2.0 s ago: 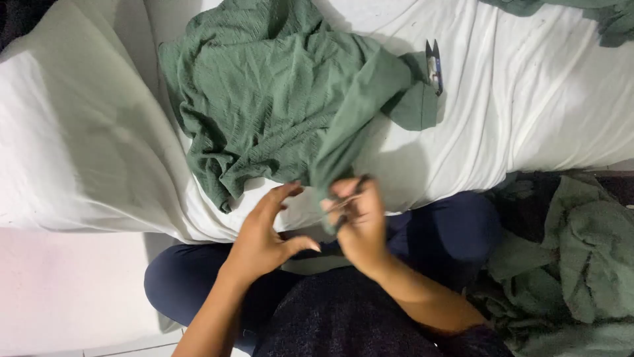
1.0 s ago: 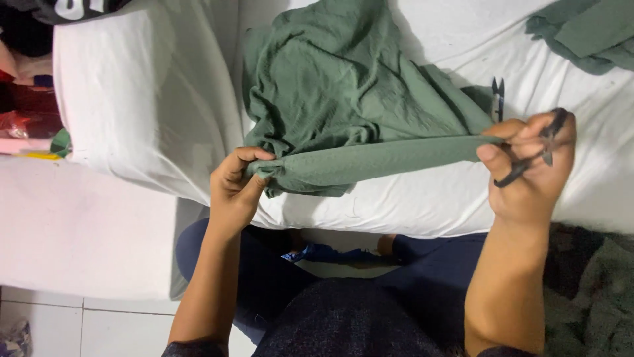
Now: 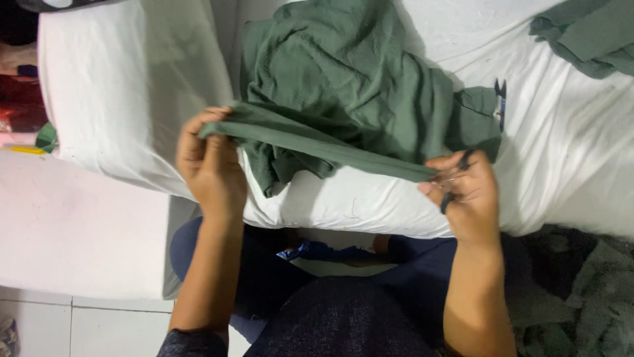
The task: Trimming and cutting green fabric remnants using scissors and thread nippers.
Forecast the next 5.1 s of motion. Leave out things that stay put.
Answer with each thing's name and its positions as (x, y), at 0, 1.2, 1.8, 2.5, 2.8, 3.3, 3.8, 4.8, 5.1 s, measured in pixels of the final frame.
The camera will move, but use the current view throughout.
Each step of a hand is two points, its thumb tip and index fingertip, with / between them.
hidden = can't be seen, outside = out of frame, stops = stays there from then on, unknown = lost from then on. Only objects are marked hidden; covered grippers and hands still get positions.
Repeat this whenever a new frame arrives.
green crinkled shirt: (347, 94) (335, 102) stops
black-handled scissors: (449, 181) (462, 152) (427, 180) (402, 151) (412, 164) (413, 168) (420, 166) (413, 166) (405, 170)
left hand: (221, 125)/(217, 116) (241, 136)/(243, 136) (317, 159)/(312, 157) (343, 148)/(349, 142) (359, 153)/(359, 148) (370, 150)/(369, 150) (263, 144)/(279, 162) (349, 151)/(351, 151) (318, 180)/(311, 199)
right hand: (420, 181)/(448, 162) (423, 144)/(439, 142) (430, 190)/(441, 176) (384, 150)/(406, 146) (386, 161)/(410, 158) (389, 163)/(411, 160) (394, 161)/(417, 158) (391, 162)/(416, 161) (387, 167)/(410, 163)

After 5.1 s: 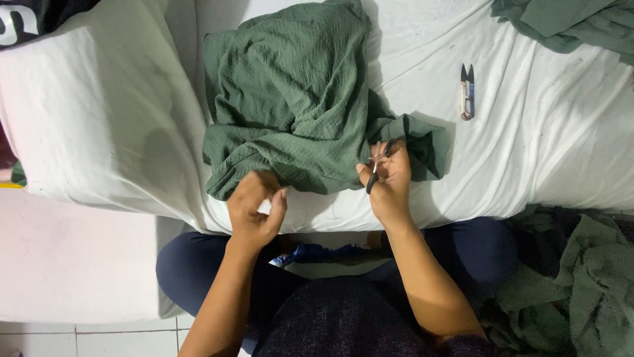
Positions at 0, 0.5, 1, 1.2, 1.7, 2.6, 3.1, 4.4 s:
green crinkled shirt: (297, 104) (286, 94) (298, 102) (297, 105) (299, 101) (304, 63) (289, 93) (286, 103)
black-handled scissors: (376, 165) (370, 163) (373, 160) (372, 162) (395, 162) (497, 121) (379, 151) (349, 219)
left hand: (284, 186)/(280, 204) (345, 103)/(343, 99) (274, 138)/(273, 151) (304, 233)/(279, 239) (312, 157)/(308, 153) (218, 61)/(217, 9) (262, 155)/(262, 141) (318, 191)/(303, 172)
right hand: (360, 163)/(381, 158) (356, 167)/(373, 157) (360, 163)/(377, 156) (357, 162)/(376, 153) (398, 173)/(413, 155) (454, 112)/(500, 109) (354, 158)/(382, 156) (333, 214)/(350, 210)

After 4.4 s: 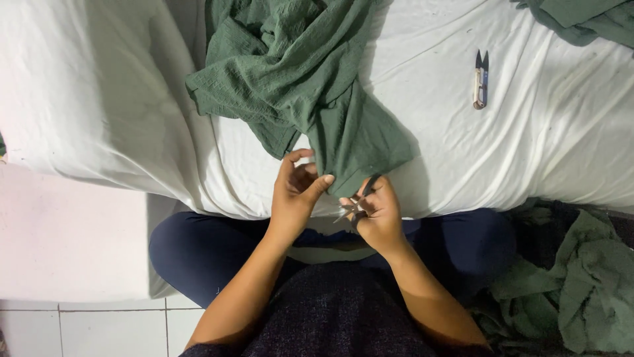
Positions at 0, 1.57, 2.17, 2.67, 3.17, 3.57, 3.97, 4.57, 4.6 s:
green crinkled shirt: (297, 79) (324, 100) (313, 69) (310, 71) (322, 88) (319, 86) (316, 91) (317, 82) (317, 82)
black-handled scissors: (357, 205) outside (372, 100) (346, 118) (394, 176) (380, 149) (408, 156) (428, 118) (437, 116)
left hand: (325, 175)/(311, 155) (238, 140)/(235, 164) (280, 150)/(274, 150) (288, 169)/(282, 169) (275, 169)/(268, 163) (262, 100)/(266, 104) (233, 107)/(237, 110) (340, 178)/(311, 146) (332, 173)/(311, 152)
right hand: (339, 199)/(358, 196) outside (369, 108)/(388, 93) (341, 123)/(361, 110) (378, 174)/(394, 171) (361, 150)/(385, 140) (385, 148)/(409, 152) (408, 107)/(435, 106) (417, 106)/(446, 106)

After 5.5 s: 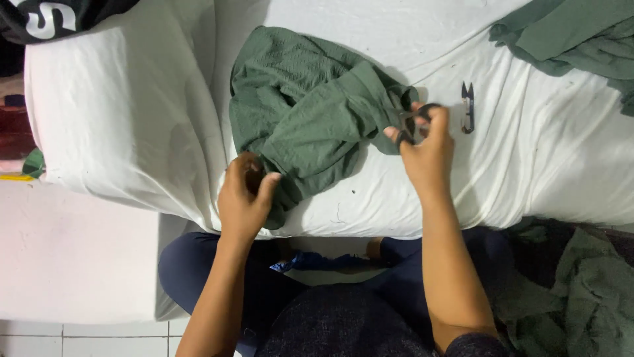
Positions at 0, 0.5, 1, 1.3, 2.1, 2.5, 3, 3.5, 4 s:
green crinkled shirt: (312, 114) (328, 127) (330, 117) (327, 121) (323, 127) (324, 127) (317, 135) (325, 135) (322, 137)
black-handled scissors: (409, 122) (505, 158) (471, 149) (440, 175) (438, 165) (381, 157) (458, 153) (385, 178) (400, 167)
left hand: (281, 174)/(255, 159) (253, 175)/(251, 173) (302, 158)/(300, 144) (278, 142)/(271, 137) (272, 179)/(267, 163) (291, 180)/(292, 178) (279, 189)/(275, 175) (292, 197)/(297, 198) (296, 196)/(289, 176)
right hand: (385, 130)/(419, 111) (472, 143)/(517, 139) (453, 140)/(483, 143) (414, 180)/(445, 166) (409, 160)/(445, 151) (375, 163)/(398, 149) (435, 147)/(470, 142) (379, 185)/(392, 171) (387, 170)/(412, 155)

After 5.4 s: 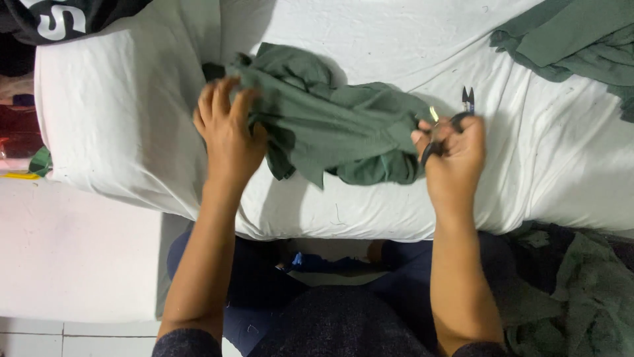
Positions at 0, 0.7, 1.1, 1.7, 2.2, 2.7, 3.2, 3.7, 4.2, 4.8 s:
green crinkled shirt: (327, 119) (320, 129) (316, 129) (312, 134) stops
black-handled scissors: (439, 133) (401, 178) (387, 190) (381, 180) (425, 152) (397, 173) (430, 183) (366, 154) (443, 186) (396, 157)
left hand: (253, 132)/(256, 100) (262, 169)/(258, 161) (254, 175)/(240, 163) (287, 189)/(292, 171) (348, 217)/(330, 171) (343, 209)/(335, 184) (351, 227)/(335, 185) (348, 221)/(339, 191) (344, 238)/(344, 194) (358, 156)/(362, 152)
right hand: (415, 132)/(448, 122) (391, 184)/(408, 176) (371, 199)/(399, 182) (369, 169)/(381, 168) (393, 143)/(422, 143) (366, 170)/(390, 156) (399, 177)/(425, 172) (368, 154)/(379, 149) (418, 183)/(436, 191) (379, 151)/(397, 151)

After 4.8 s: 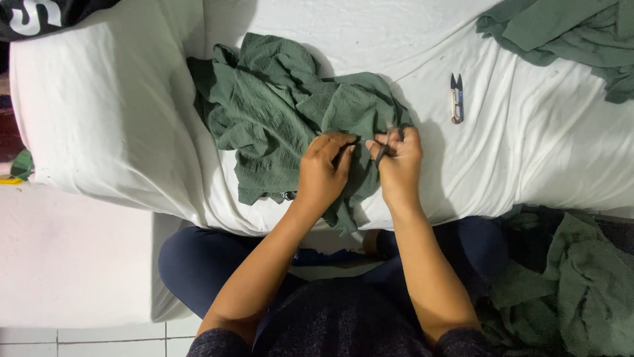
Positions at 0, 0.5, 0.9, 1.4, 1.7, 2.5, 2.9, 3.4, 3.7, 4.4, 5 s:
green crinkled shirt: (300, 124) (302, 122) (305, 123) (302, 125) (302, 125) (311, 143) (304, 123) (303, 122) (301, 119) (304, 121) (298, 121)
black-handled scissors: (387, 145) (384, 152) (403, 148) (408, 139) (415, 150) (568, 144) (394, 138) (424, 144) (318, 185) (365, 186) (382, 114)
left hand: (350, 144)/(353, 140) (352, 146)/(352, 145) (338, 195)/(337, 199) (336, 238)/(323, 212) (327, 210)/(323, 196) (209, 142)/(189, 123) (255, 149)/(221, 122) (240, 154)/(229, 139) (288, 177)/(295, 170) (311, 181)/(303, 189) (298, 176)/(292, 163)
right hand: (371, 140)/(388, 139) (363, 146)/(384, 144) (379, 144)/(400, 144) (377, 142)/(398, 140) (387, 145)/(410, 139) (531, 93)/(572, 124) (373, 151)/(400, 115) (402, 132)/(415, 130) (310, 177)/(321, 166) (351, 177)/(358, 172) (356, 107)/(379, 105)

